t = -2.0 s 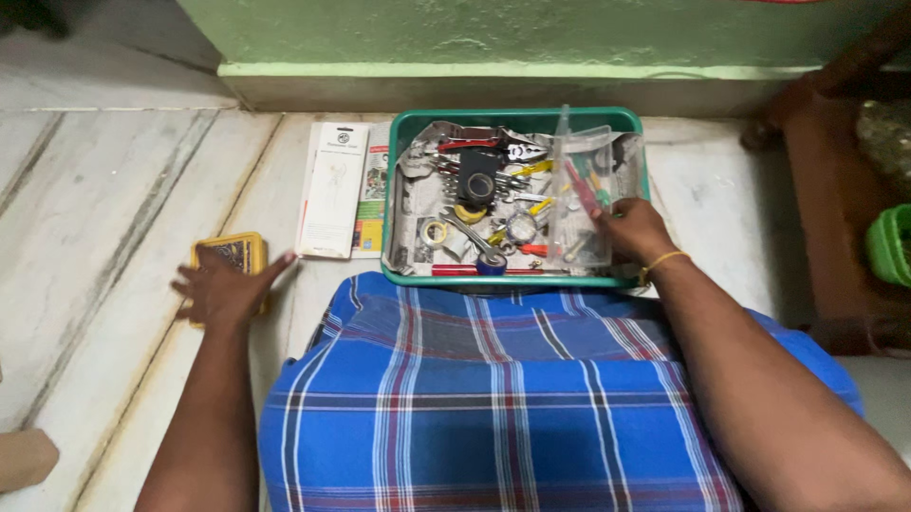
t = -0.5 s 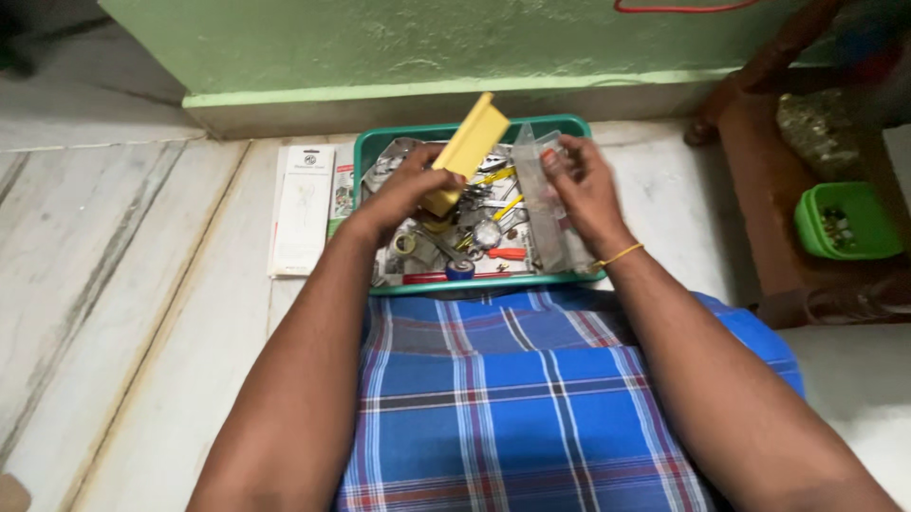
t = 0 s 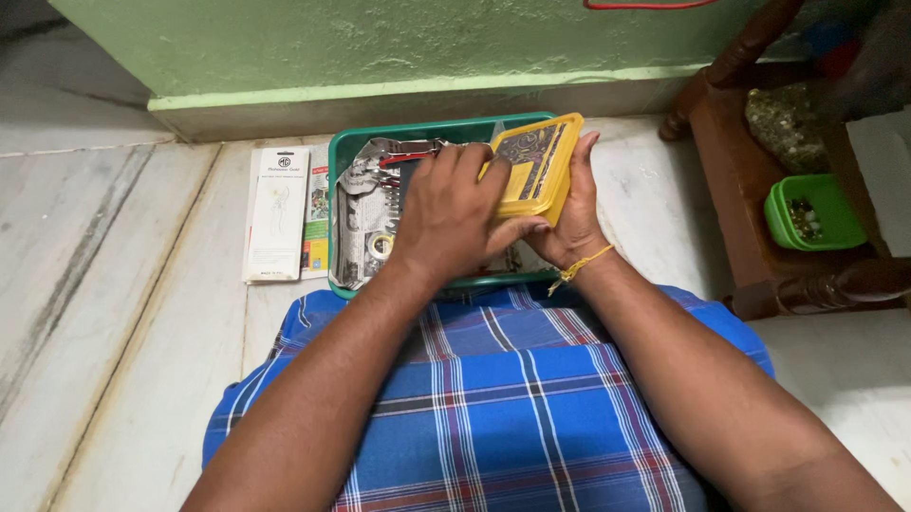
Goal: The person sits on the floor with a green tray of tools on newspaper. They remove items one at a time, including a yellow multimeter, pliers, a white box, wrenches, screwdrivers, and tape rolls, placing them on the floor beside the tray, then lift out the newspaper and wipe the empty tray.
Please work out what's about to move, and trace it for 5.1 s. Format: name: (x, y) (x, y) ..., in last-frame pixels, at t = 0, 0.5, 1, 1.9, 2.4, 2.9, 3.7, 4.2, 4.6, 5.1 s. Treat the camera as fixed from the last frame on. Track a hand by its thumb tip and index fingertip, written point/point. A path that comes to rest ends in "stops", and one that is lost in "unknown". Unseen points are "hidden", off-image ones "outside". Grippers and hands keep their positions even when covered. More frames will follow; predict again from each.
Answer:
yellow plastic box: (535, 168) (535, 163) (535, 163) (532, 164) (522, 159) (380, 135) (160, 320) stops
white and orange shears package: (278, 213) (278, 213) (278, 213) (278, 213) (278, 213) (278, 213) (278, 213) (284, 176) (327, 140) (500, 199)
left hand: (542, 227)/(501, 166) (532, 206)/(507, 197) (533, 204)/(505, 199) (533, 204)/(495, 194) (536, 218)/(474, 120) (385, 190)/(332, 103) (255, 260)/(168, 215) (302, 241)/(252, 227) (323, 163)/(321, 180) (502, 243)/(487, 219)
right hand: (604, 135)/(519, 131) (605, 132)/(521, 126) (603, 137)/(519, 131) (590, 137)/(517, 124) (571, 139)/(514, 122) (526, 165)/(525, 132) (499, 170)/(520, 139) (492, 186)/(505, 164) (486, 184)/(487, 168) (498, 179)/(481, 182)

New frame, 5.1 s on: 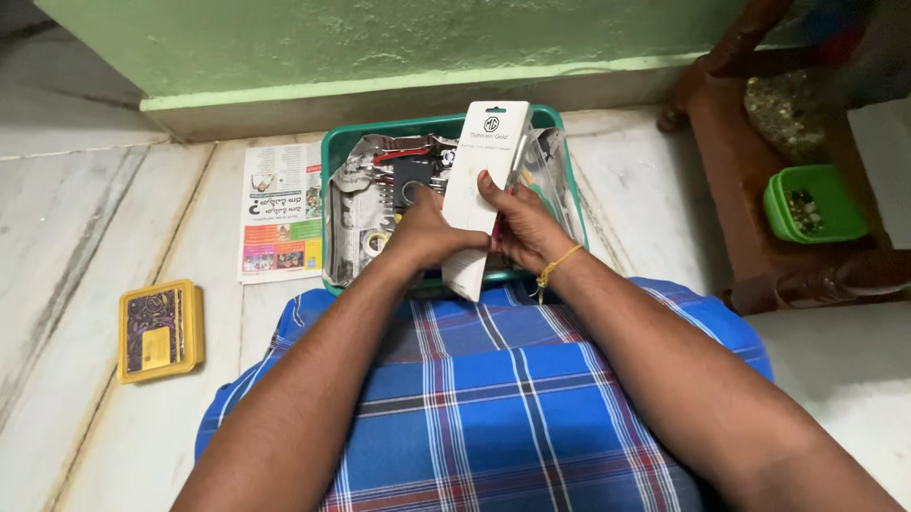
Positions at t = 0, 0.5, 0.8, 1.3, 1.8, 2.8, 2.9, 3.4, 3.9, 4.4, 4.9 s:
white and orange shears package: (484, 196) (464, 195) (464, 192) (464, 183) (633, 130) (652, 94) (635, 95) (610, 96) (437, 218) (460, 242) (460, 242)
red-handled pruning shears: hidden hidden hidden hidden (459, 213) (480, 209) (483, 205) (418, 158) (349, 143) (383, 137) (463, 180)
left hand: (493, 240)/(477, 216) (480, 209)/(463, 213) (480, 207)/(463, 214) (483, 200)/(471, 207) (609, 305)/(625, 211) (494, 214)/(467, 206) (492, 220)/(468, 201) (427, 133)/(433, 153) (294, 114)/(377, 150) (298, 135)/(408, 168) (434, 173)/(470, 204)
right hand: (486, 175)/(472, 179) (500, 153)/(484, 179) (502, 151)/(492, 178) (499, 145)/(490, 167) (635, 128)/(509, 100) (747, 58)/(641, 37) (723, 57)/(627, 36) (677, 64)/(611, 55) (481, 279)/(477, 190) (460, 220)/(453, 190) (452, 212)/(447, 204)

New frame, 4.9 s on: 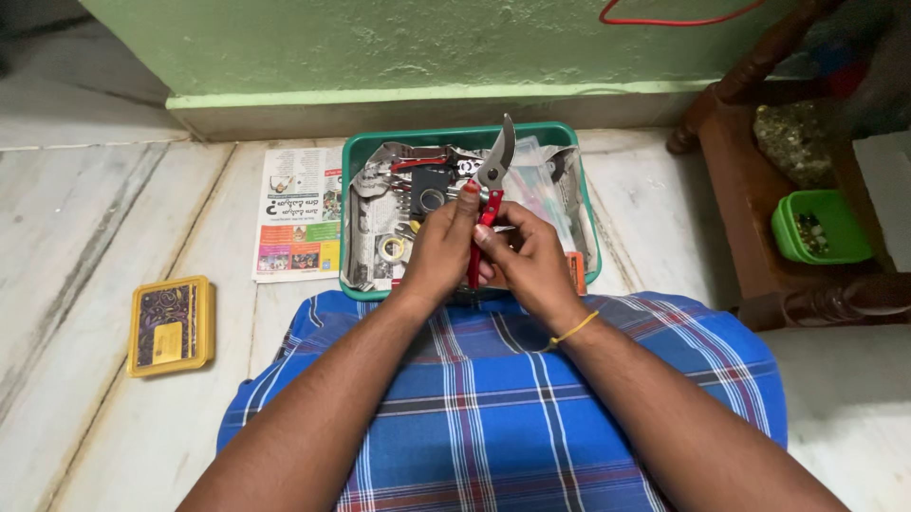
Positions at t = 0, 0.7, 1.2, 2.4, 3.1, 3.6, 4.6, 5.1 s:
red-handled pruning shears: (488, 199) (582, 202) (609, 193) (546, 182) (542, 186) (499, 203) (534, 193) (582, 189)
left hand: (465, 192)/(495, 223) (528, 257)/(528, 235) (545, 257)/(548, 252) (479, 203)/(448, 215) (481, 202)/(452, 202) (485, 247)/(494, 232) (515, 254)/(494, 251) (564, 307)/(507, 186)
right hand: (478, 231)/(473, 222) (593, 158)/(564, 185) (654, 134)/(608, 203) (526, 226)/(505, 153) (535, 224)/(487, 170) (526, 208)/(485, 198) (526, 192)/(505, 175) (608, 150)/(563, 163)

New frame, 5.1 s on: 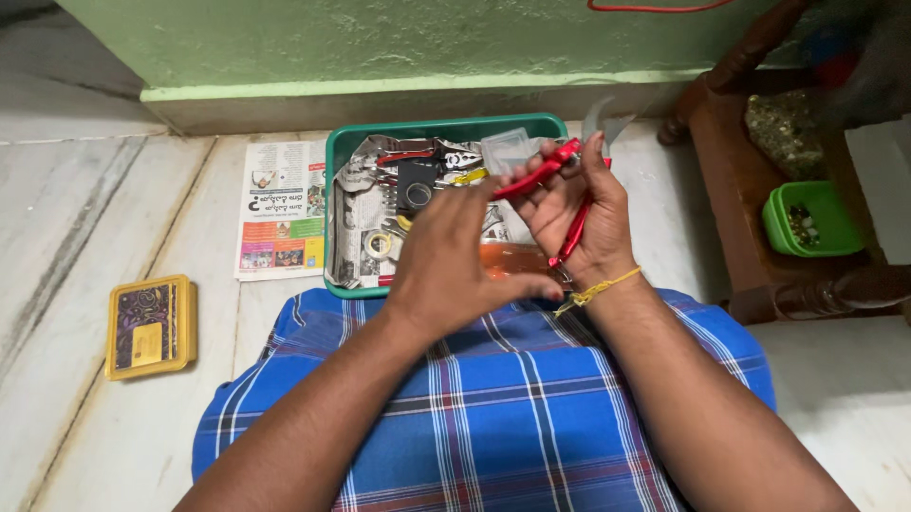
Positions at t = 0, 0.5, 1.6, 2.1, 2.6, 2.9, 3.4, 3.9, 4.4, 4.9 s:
white and orange shears package: (501, 260) (501, 260) (501, 260) (512, 275) (474, 143) (485, 170) (485, 194) (459, 164) (285, 98) (393, 157)
red-handled pruning shears: (572, 178) (599, 186) (587, 174) (671, 164) (621, 150) (572, 149) (565, 151) (570, 152) (650, 178) (633, 206)
left hand: (554, 301)/(495, 176) (572, 281)/(527, 224) (537, 238)/(516, 221) (494, 316)/(496, 237) (477, 199)/(433, 139) (497, 226)/(456, 157) (499, 230)/(482, 183) (466, 172)/(466, 156) (273, 74)/(290, 79) (423, 153)/(387, 139)
right hand: (599, 137)/(553, 151) (614, 129)/(590, 179) (597, 131)/(562, 156) (638, 130)/(629, 149) (589, 135)/(572, 153) (537, 160)/(539, 163) (538, 168)/(538, 161) (532, 166)/(540, 161) (628, 197)/(650, 186) (603, 225)/(649, 193)

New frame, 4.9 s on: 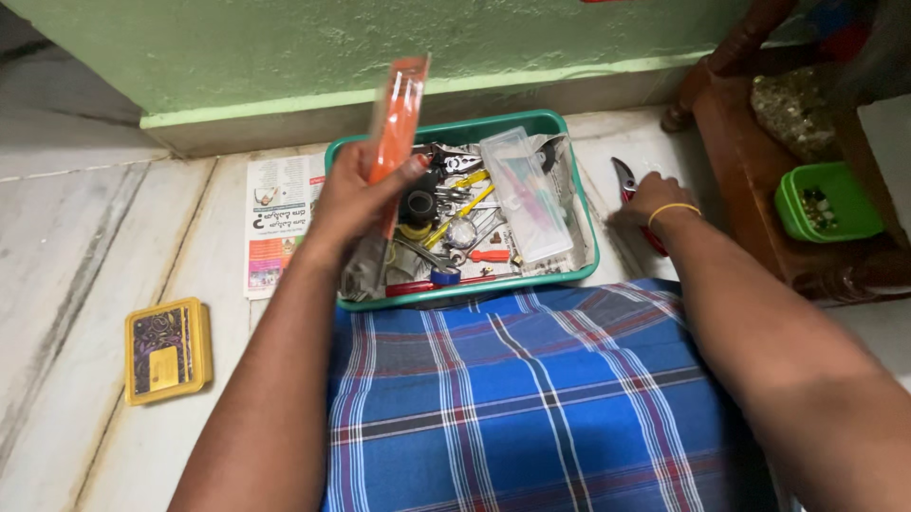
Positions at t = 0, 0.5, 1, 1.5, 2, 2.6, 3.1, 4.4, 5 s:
clear plastic case: (525, 195) (525, 195) (525, 195) (535, 186) (323, 102) (246, 235) stops
white and orange shears package: (389, 171) (546, 226) (568, 148) (619, 191) (604, 187) stops
wrench set in black holder: (420, 195) (420, 195) (420, 195) (420, 195) (420, 195) (420, 195) (416, 187) (527, 175) (542, 177)
black tape roll: (420, 203) (420, 203) (420, 203) (420, 203) (420, 203) (420, 203) hidden (499, 189) (513, 192)
left hand: (421, 163)/(386, 151) (539, 167)/(554, 185) (540, 203)/(534, 192) (543, 238)/(513, 235) (309, 158)/(301, 156) (284, 214)/(242, 196) (412, 211)/(415, 193) (510, 219)/(509, 171) (526, 219)/(525, 169)
right hand: (608, 223)/(653, 188) (563, 165)/(574, 133) (591, 167)/(596, 155) (650, 185)/(672, 179) (612, 183)/(634, 164) (533, 210)/(550, 178) (519, 211)/(536, 183) (538, 151)/(487, 167) (532, 157)/(496, 163)

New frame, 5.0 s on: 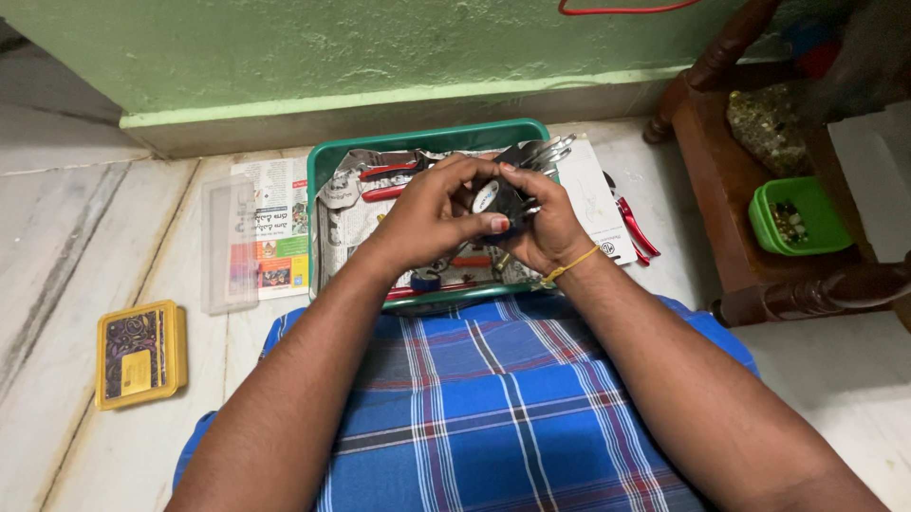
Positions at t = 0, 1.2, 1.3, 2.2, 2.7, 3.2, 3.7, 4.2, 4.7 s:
wrench set in black holder: (515, 188) (514, 206) (512, 207) (502, 201) (456, 181) (179, 286) (202, 345) (198, 337) (185, 352)
black tape roll: (491, 201) (398, 165) (391, 162) hidden hidden hidden hidden hidden (185, 353)
left hand: (503, 228)/(503, 178) (385, 134)/(418, 140) (374, 129)/(407, 137) (464, 181)/(466, 209) (457, 180)/(461, 180) (164, 300)/(161, 311) (186, 355)/(181, 368) (226, 316)/(188, 307) (421, 189)/(402, 167)
right hand: (510, 165)/(475, 171) (554, 150)/(473, 178) (550, 148)/(474, 176) (510, 229)/(499, 168) (470, 243)/(479, 118) (478, 227)/(488, 134) (490, 238)/(497, 167) (487, 244)/(492, 199) (472, 272)/(473, 258)

